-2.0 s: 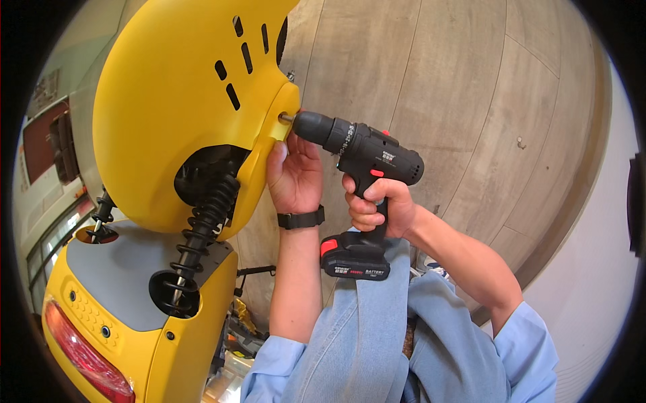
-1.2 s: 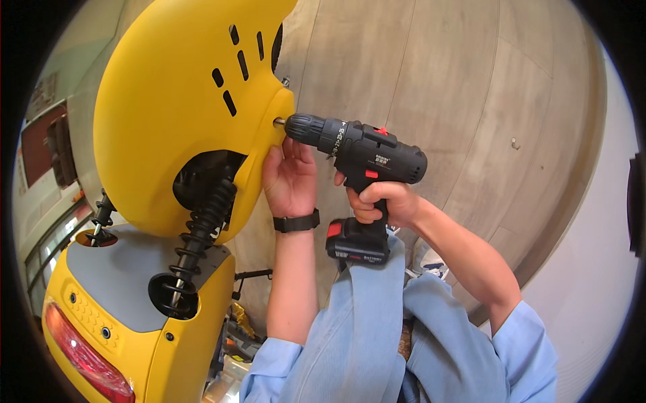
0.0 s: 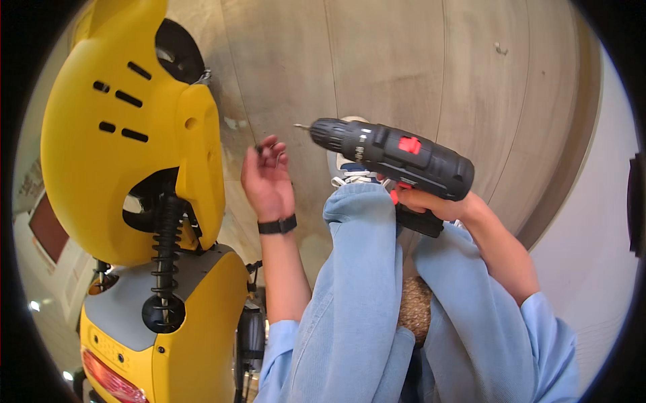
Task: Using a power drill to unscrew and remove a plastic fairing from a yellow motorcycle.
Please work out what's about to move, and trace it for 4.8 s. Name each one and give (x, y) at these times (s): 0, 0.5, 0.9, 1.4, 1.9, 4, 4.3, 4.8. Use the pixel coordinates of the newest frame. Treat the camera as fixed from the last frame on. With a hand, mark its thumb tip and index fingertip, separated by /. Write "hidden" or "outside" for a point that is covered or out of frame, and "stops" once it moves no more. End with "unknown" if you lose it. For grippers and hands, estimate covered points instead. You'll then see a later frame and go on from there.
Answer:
black cordless power drill: (399, 161) (360, 167) (353, 165) (325, 192) (310, 178) (311, 175) (313, 165) (309, 155)
black screw with washer: (259, 149) (237, 160) (238, 161) (221, 165) (210, 161) stops
left hand: (257, 147)/(262, 141) (218, 167)/(230, 148) (216, 168)/(233, 150) (213, 172)/(225, 161) (206, 171)/(208, 155) (212, 167)/(218, 154) (259, 172)/(271, 149) (280, 163)/(281, 143)
right hand: (399, 198)/(400, 191) (373, 207)/(351, 193) (369, 201)/(355, 189) (343, 175)/(326, 160) (323, 159)/(305, 148) (320, 152)/(305, 143) (314, 139)/(305, 134) (308, 128)/(303, 124)

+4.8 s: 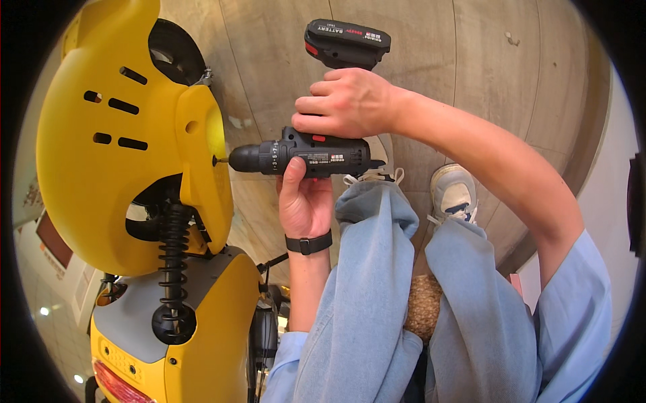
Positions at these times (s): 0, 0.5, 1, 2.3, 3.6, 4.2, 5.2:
left hand: (289, 161)/(290, 139) (297, 161)/(288, 129) (299, 162)/(288, 112) (301, 149)/(299, 131) (321, 161)/(299, 131) (336, 162)/(302, 138) (305, 158)/(296, 125)
right hand: (317, 123)/(312, 119) (316, 116)/(310, 115) (312, 114)/(313, 115) (340, 134)/(320, 122) (337, 132)/(324, 130) (337, 137)/(325, 133) (335, 128)/(322, 127)

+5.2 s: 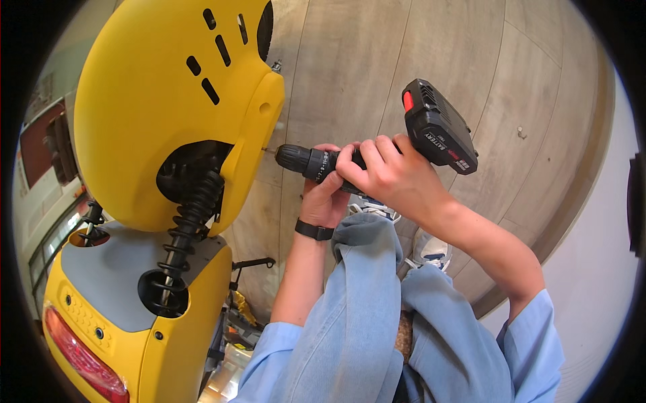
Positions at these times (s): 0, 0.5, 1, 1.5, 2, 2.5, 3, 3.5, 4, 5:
black cordless power drill: (348, 166) (421, 216) (505, 213) (548, 302) (582, 349) hidden hidden hidden outside (507, 312)
left hand: (340, 177)/(334, 145) (406, 221)/(406, 186) (320, 330)/(313, 332) outside outside outside (581, 367)/(584, 361) unknown
right hand: (370, 161)/(363, 156) (444, 217)/(442, 184) (498, 234)/(519, 202) (541, 323)/(561, 296) (569, 375)/(599, 339) unknown

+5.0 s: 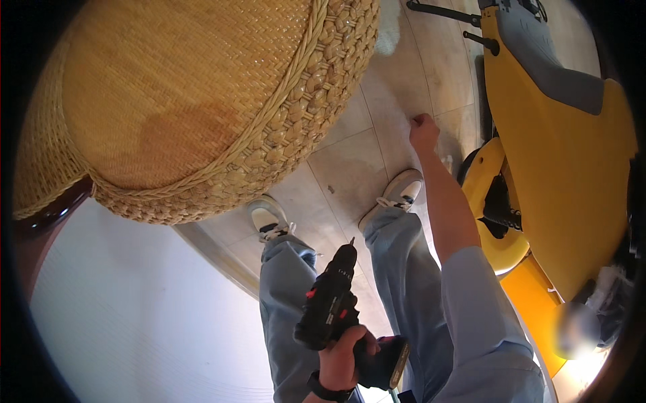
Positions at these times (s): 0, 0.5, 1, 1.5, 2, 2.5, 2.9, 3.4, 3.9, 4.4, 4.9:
black cordless power drill: (331, 307) (321, 290) (255, 396) outside hidden hidden hidden hidden (422, 370) (471, 336) (514, 337)
wicker chair with wooden rim: (182, 106) (182, 106) (182, 106) (186, 71) (280, 149) (348, 360) (435, 350) (505, 317) (551, 287) (609, 184) (579, 97)
small dark metal screw: (412, 120) (548, 111) hidden hidden hidden hidden hidden hidden hidden hidden hidden
left hand: (360, 329)/(355, 306) (339, 302)/(333, 303) (285, 402)/(282, 400) outside outside outside outside outside (435, 356)/(432, 356) (476, 335)/(473, 335) (518, 329)/(518, 329)
right hand: (409, 118)/(414, 116) (561, 135)/(549, 100) unknown

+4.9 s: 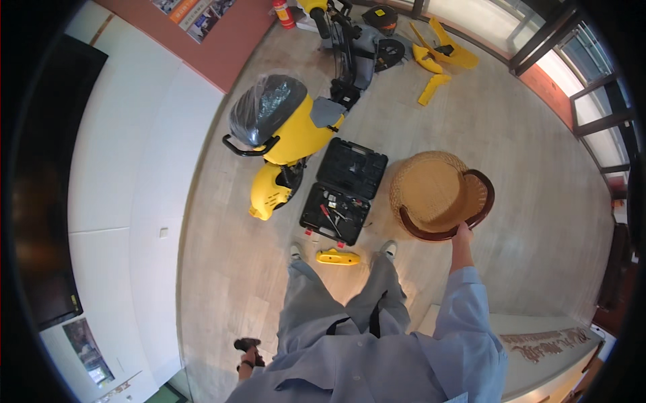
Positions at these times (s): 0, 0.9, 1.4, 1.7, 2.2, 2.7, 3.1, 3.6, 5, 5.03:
black cordless power drill: (247, 348) (195, 311) (176, 294) (161, 268) (154, 241) (176, 247) (232, 311) (281, 355) (368, 345) (371, 344)
wicker chair with wooden rim: (439, 195) (389, 279) (293, 292) (264, 289) (257, 261) (251, 268) (240, 276) stops
left hand: (257, 344)/(257, 349) (223, 324)/(221, 323) (180, 299)/(181, 302) (165, 271)/(164, 274) (156, 248)/(156, 248) (177, 257)/(180, 253) (225, 321)/(230, 312) (253, 354)/(263, 344) (227, 305)/(230, 300) (225, 302)/(228, 297)
right hand: (462, 220)/(464, 221) (426, 289)/(428, 283) (322, 305)/(324, 303) (289, 297)/(290, 297) (247, 298)/(249, 299) (230, 301)/(230, 305) (227, 331)/(234, 324) (275, 351)/(275, 346) (378, 344)/(368, 334) (381, 343)/(372, 334)

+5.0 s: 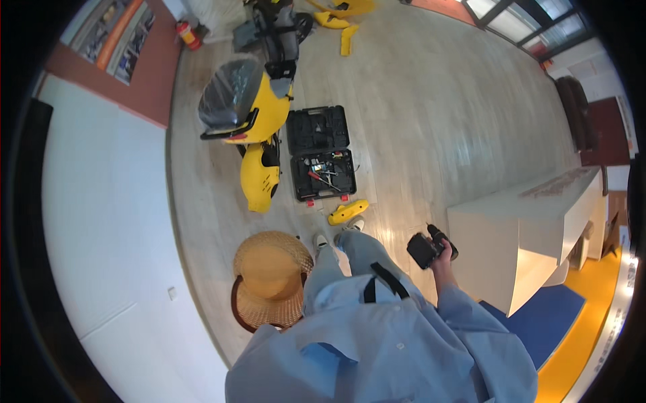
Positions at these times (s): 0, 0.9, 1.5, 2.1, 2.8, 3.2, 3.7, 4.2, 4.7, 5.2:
black cordless power drill: (434, 245) (426, 243) (387, 142) (385, 137) (380, 215) (352, 211) (369, 186) (349, 181) (333, 168) (336, 160)
small dark metal screw: hidden hidden hidden hidden hidden (310, 181) (325, 158) (317, 148) (307, 136) (308, 133)
left hand: (274, 321)/(272, 315) (263, 203)/(266, 201) (356, 147)/(363, 156) (348, 146)/(356, 148) (294, 178)/(298, 182) (308, 178)/(312, 179) (325, 152)/(326, 151) (319, 139)/(321, 137) (302, 138)/(303, 131) (306, 135)/(306, 129)
right hand: (441, 237)/(427, 236) (433, 239)/(428, 236) (370, 145)/(365, 143) (372, 144)/(370, 140) (379, 211)/(370, 210) (351, 211)/(343, 210) (368, 188)/(360, 186) (347, 189)/(338, 182) (331, 177)/(324, 170) (335, 172)/(326, 165)

